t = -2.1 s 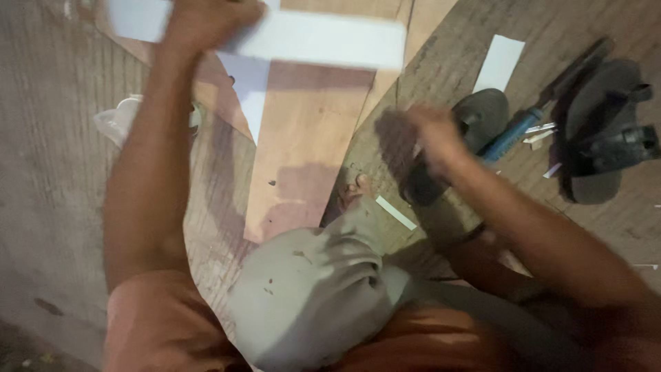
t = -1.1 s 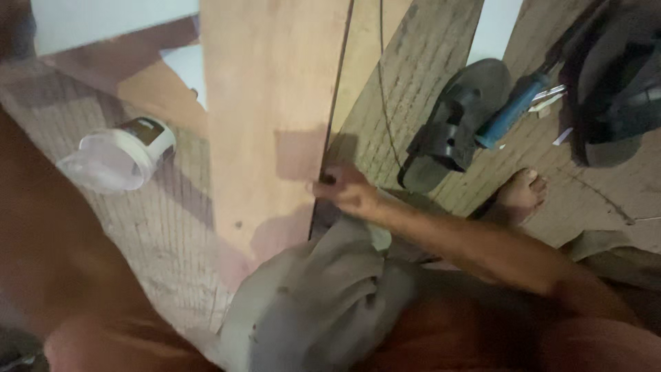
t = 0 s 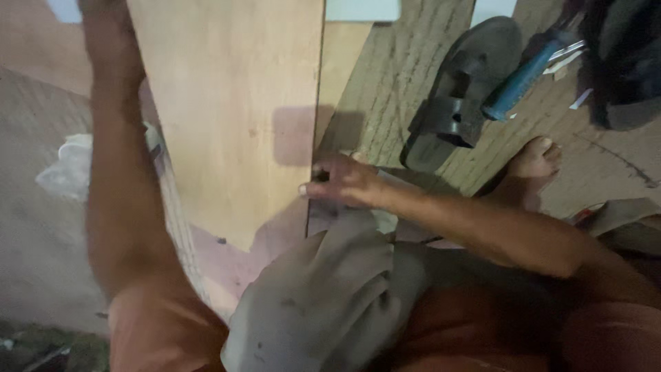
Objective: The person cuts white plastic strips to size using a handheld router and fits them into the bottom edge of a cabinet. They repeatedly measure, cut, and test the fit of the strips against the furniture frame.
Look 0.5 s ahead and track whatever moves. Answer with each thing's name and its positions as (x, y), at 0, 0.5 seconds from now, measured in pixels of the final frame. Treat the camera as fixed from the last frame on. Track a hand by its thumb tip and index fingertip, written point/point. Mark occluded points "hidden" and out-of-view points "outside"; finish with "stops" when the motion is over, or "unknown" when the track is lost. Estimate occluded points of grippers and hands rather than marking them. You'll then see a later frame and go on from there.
long white plastic strip: (356, 9) (392, 20)
long plywood plank: (236, 109) (255, 107)
left hand: outside (137, 11)/(142, 13)
right hand: (308, 193)/(314, 177) (309, 169)/(311, 164)

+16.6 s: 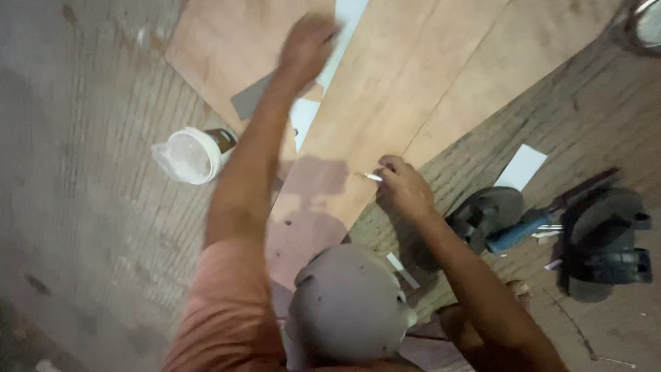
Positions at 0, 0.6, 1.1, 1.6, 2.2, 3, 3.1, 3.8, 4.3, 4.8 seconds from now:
long white plastic strip: hidden (321, 73) (269, 58) (363, 176) outside hidden hidden hidden hidden hidden
long plywood plank: (377, 98) (374, 104) (341, 100) (348, 84) outside outside outside outside outside hidden
white-handled cutter knife: (374, 178) (389, 197) (374, 205) (366, 206) outside outside outside outside hidden hidden
left hand: (342, 47)/(348, 24) (308, 87)/(316, 58) (281, 55)/(279, 31) unknown
right hand: (377, 170)/(376, 162) (379, 201)/(382, 192) (362, 204)/(369, 194) (367, 207)/(368, 194) outside outside outside unknown

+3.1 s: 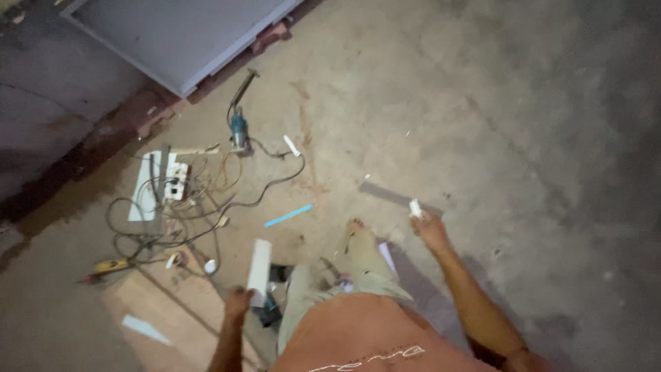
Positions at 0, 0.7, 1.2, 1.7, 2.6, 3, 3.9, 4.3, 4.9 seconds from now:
long white plastic strip: (259, 272) (285, 125) (296, 64) (309, 62) (317, 72) (320, 122) (326, 177) (346, 173) (318, 133)
white-handled cutter knife: (415, 209) (462, 140) outside outside (308, 38) (312, 111) (323, 168) (345, 163) (325, 122)
small tin with white offcut on top: (345, 284) (345, 284) (345, 284) (345, 284) (345, 284) (345, 284) (352, 271) (355, 265) (371, 190)
left hand: (260, 280)/(254, 281) (286, 129)/(278, 124) (304, 79)/(298, 88) (319, 69)/(319, 78) (347, 55)/(347, 62) (357, 107)/(357, 112) unknown
right hand: (410, 214)/(414, 218) (447, 138)/(452, 142) outside outside (319, 46)/(320, 49) (324, 116)/(326, 115) (335, 175)/(338, 166) (350, 173)/(360, 164) (325, 130)/(325, 131)

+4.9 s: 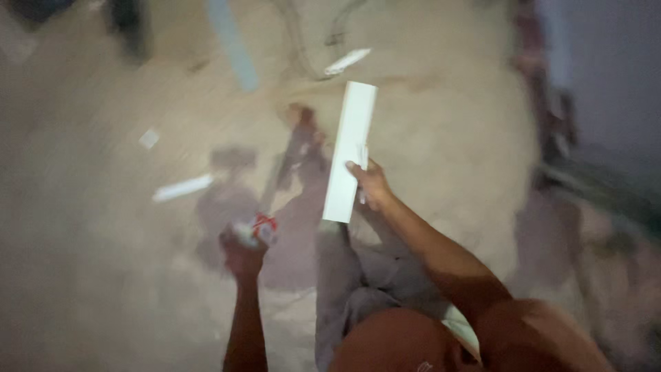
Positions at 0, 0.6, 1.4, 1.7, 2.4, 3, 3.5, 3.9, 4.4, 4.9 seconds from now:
long white plastic strip: (349, 151) (515, 172) (504, 76) (584, 90) (607, 150) (549, 150) (553, 137) (563, 132) (560, 131) (555, 133)
white-handled cutter knife: (364, 165) (523, 183) (512, 94) (617, 85) (605, 159) (552, 163) (544, 162) (541, 158) (548, 160) (544, 163)
small tin with white offcut on top: (257, 229) (434, 153) (487, 79) (498, 91) stops
left hand: (255, 232)/(236, 220) (419, 171)/(416, 137) (465, 99)/(496, 63) (491, 88)/(518, 51) (612, 158)/(618, 143) (572, 154)/(585, 147) (542, 126)/(535, 125) (574, 118)/(566, 121) (552, 110)/(542, 117) (545, 113)/(535, 120)
right hand: (352, 167)/(352, 161) (515, 181)/(512, 177) (505, 97)/(502, 87) (594, 95)/(604, 79) (586, 165)/(586, 158) (555, 151)/(553, 148) (564, 149)/(559, 149) (561, 145)/(552, 142) (567, 146)/(560, 148) (564, 151)/(557, 153)

